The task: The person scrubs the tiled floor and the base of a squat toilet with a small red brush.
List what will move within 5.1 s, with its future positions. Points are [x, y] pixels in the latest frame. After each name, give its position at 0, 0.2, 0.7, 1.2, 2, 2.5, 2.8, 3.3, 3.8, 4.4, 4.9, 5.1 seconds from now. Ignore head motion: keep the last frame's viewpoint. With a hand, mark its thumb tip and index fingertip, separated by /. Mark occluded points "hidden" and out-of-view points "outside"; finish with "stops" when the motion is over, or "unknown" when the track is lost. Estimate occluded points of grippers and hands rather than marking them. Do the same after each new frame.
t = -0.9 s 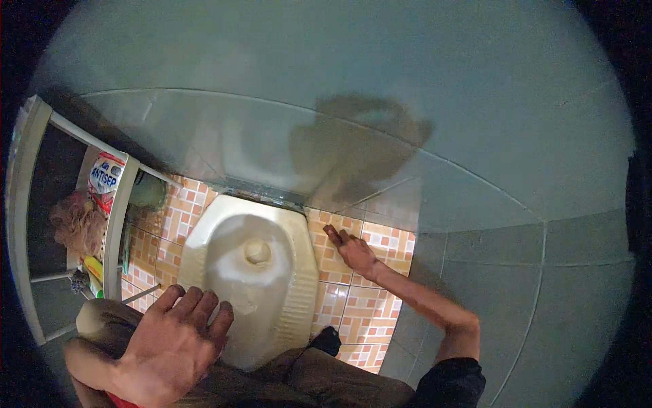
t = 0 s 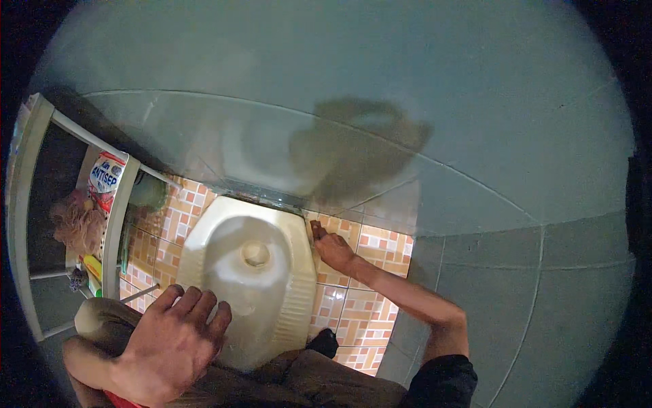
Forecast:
small red brush: [317, 228] [309, 215] [321, 241] [317, 222] [319, 249] [317, 263] [310, 246] [316, 262] [317, 272] [314, 236] [310, 233] [318, 254]
left hand: [217, 348]/[215, 312] [219, 346]/[218, 308] [209, 357]/[218, 316] [218, 348]/[217, 312] [215, 348]/[215, 311] [207, 333]/[208, 297] [212, 335]/[213, 300] [216, 334]/[217, 300] [211, 341]/[212, 305] [218, 337]/[220, 301] [217, 332]/[218, 297] [219, 330]/[220, 294]
right hand: [318, 242]/[312, 221] [316, 231]/[310, 212] [331, 252]/[319, 231] [320, 233]/[308, 211] [327, 260]/[316, 240] [325, 275]/[318, 255] [314, 260]/[312, 246] [323, 270]/[317, 256] [324, 281]/[317, 262] [319, 241]/[320, 241] [312, 233]/[312, 232] [321, 256]/[319, 252]

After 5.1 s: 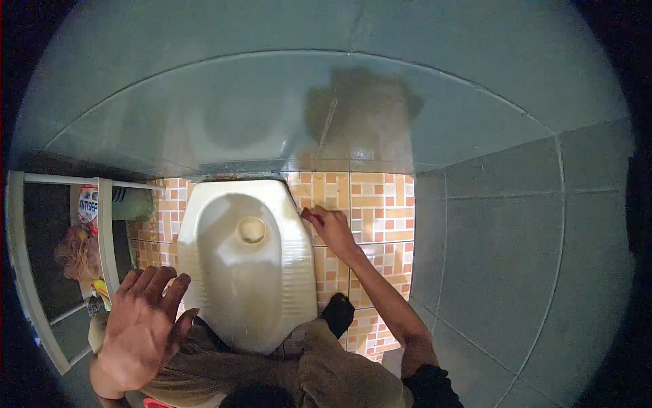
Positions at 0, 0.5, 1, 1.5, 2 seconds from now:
small red brush: [310, 216] [299, 188] [324, 243] [317, 236] [330, 245]
right hand: [313, 217]/[310, 214] [302, 192]/[298, 186] [324, 242]/[321, 238] [319, 231]/[318, 232] [328, 243]/[329, 241]

